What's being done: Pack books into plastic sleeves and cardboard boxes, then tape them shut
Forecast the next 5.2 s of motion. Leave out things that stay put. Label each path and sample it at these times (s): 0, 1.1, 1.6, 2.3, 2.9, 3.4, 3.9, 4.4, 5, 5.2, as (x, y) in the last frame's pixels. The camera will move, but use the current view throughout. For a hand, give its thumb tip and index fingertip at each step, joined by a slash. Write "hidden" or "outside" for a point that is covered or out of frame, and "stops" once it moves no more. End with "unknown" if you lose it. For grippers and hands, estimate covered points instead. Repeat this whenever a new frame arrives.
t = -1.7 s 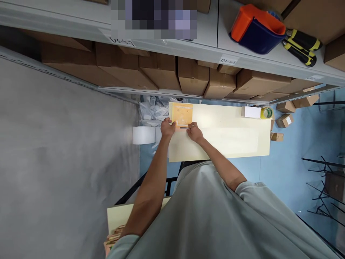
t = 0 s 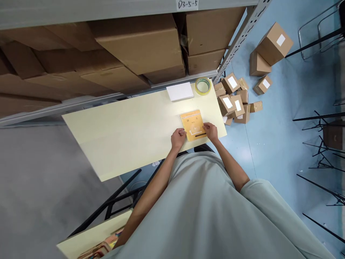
orange book: (194, 124) (194, 125) (182, 128) (174, 130) (172, 131) (160, 137) (154, 140) (155, 138) (158, 136) (153, 138)
translucent white wrapping sheet: (156, 139) (153, 140) (164, 137) (166, 134) (166, 134) (153, 139) (146, 143) (150, 141) (155, 138) (149, 141)
left hand: (184, 133)/(184, 130) (185, 133)/(184, 130) (179, 134)/(182, 133) (164, 134)/(165, 136) (162, 135)/(163, 134) (158, 139)/(161, 134) (143, 146)/(148, 143) (143, 149)/(147, 143) (151, 145)/(154, 139) (150, 145)/(153, 138)
right hand: (203, 126)/(202, 125) (204, 125)/(203, 125) (183, 130)/(184, 129) (187, 130)/(186, 128) (180, 131)/(182, 130) (156, 143)/(157, 141) (151, 145)/(153, 142) (162, 138)/(163, 138) (162, 137)/(164, 136) (152, 142)/(153, 141)

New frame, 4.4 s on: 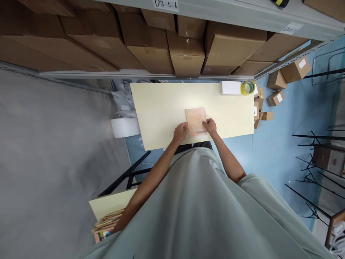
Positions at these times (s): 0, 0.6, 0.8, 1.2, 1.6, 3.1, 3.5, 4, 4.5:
orange book: (197, 122) (201, 120) (198, 121) (184, 123) (182, 123) (218, 118) (221, 119) stops
translucent white wrapping sheet: (196, 122) (202, 121) (199, 122) (184, 123) (181, 123) (219, 118) stops
left hand: (186, 128)/(188, 124) (193, 126)/(194, 122) (193, 126)/(195, 121) (176, 123)/(180, 125) (171, 126)/(172, 124) (215, 124)/(212, 122) (207, 122)/(200, 116) (199, 129)/(177, 110) (197, 128)/(176, 109)
right hand: (204, 122)/(205, 123) (208, 121)/(210, 121) (202, 123)/(204, 122) (186, 124)/(188, 124) (189, 123)/(191, 122) (226, 119)/(226, 120) (230, 118)/(229, 117) (241, 61)/(238, 60) outside

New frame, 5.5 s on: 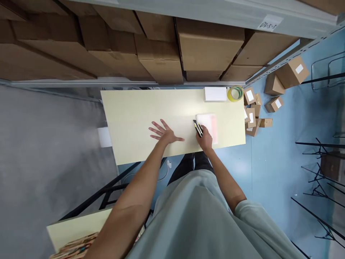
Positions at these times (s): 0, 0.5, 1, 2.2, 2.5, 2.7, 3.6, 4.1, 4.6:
yellow and black utility knife: (198, 129) (198, 128) (194, 124) (195, 133) (195, 139) (196, 143) (204, 142) outside outside
left hand: (184, 140)/(159, 121) (190, 140)/(190, 121) (190, 140)/(191, 123) (189, 138)/(191, 123) (189, 137)/(191, 123) (190, 138)/(191, 123) (187, 136)/(191, 123) (183, 133)/(188, 122) (184, 133)/(187, 122)
right hand: (198, 134)/(200, 126) (197, 131)/(199, 121) (194, 128)/(196, 117) (199, 139)/(195, 126) (200, 145)/(196, 133) (200, 150)/(196, 137) (204, 147)/(202, 134) (223, 1)/outside (219, 12)/outside

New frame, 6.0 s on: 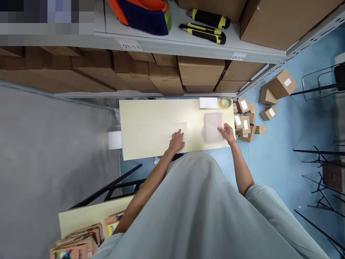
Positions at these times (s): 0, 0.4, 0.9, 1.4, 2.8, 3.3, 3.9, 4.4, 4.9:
orange book: hidden (179, 135) (149, 146) (140, 151) (148, 131) (154, 135) (129, 130) (122, 118) (125, 114)
translucent white wrapping sheet: hidden (179, 135) (148, 146) (138, 151) (148, 131) (154, 135) (129, 130) (122, 118) (125, 114)
left hand: (185, 142)/(185, 133) (159, 130)/(175, 135) (137, 143)/(148, 144) (130, 153)/(133, 150) (152, 145)/(153, 143) (140, 136)/(147, 137) (118, 138)/(127, 135) (116, 127)/(119, 123) (119, 127)/(120, 122)

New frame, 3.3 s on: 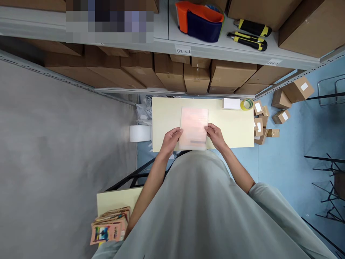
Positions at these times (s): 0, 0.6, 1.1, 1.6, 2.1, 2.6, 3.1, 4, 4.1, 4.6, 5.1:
orange book: (194, 129) (168, 123) (157, 113) (159, 109) (164, 111) stops
translucent white wrapping sheet: (194, 129) (168, 123) (157, 113) (159, 109) (164, 111) stops
left hand: (183, 129)/(183, 131) (160, 129)/(163, 127) (152, 120)/(152, 116) (153, 121)/(153, 116) (147, 152)/(148, 152) (153, 208)/(159, 205) outside outside outside outside outside
right hand: (205, 127)/(203, 127) (177, 124)/(181, 120) (164, 112)/(168, 110) (166, 111)/(170, 109) (172, 134)/(175, 133) (159, 188)/(162, 180) outside outside outside outside outside

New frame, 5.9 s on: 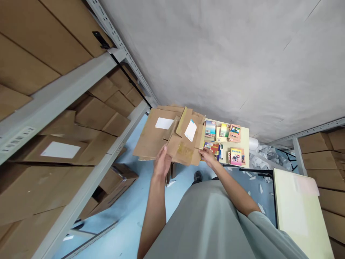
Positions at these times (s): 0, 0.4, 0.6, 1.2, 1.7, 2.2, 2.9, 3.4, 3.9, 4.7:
flattened cardboard box with white and blue label: (187, 137) (183, 138) (182, 137) (177, 142) (182, 138) (188, 133) hidden hidden hidden hidden
cardboard box with white label and yellow tape: hidden hidden hidden (194, 129) (229, 120) (258, 150) (339, 225) outside (344, 218) outside
left hand: (167, 146)/(172, 144) (184, 152)/(182, 149) (185, 150)/(184, 148) (190, 147)/(192, 144) (194, 155)/(190, 143) (218, 139)/(216, 137) (324, 215)/(310, 205) outside/(334, 216) outside/(338, 209) outside
right hand: (197, 149)/(200, 150) (197, 148)/(201, 148) (193, 152)/(201, 142) (196, 150)/(197, 137) (235, 134)/(230, 132) (274, 173)/(268, 171) outside/(335, 252) outside outside outside

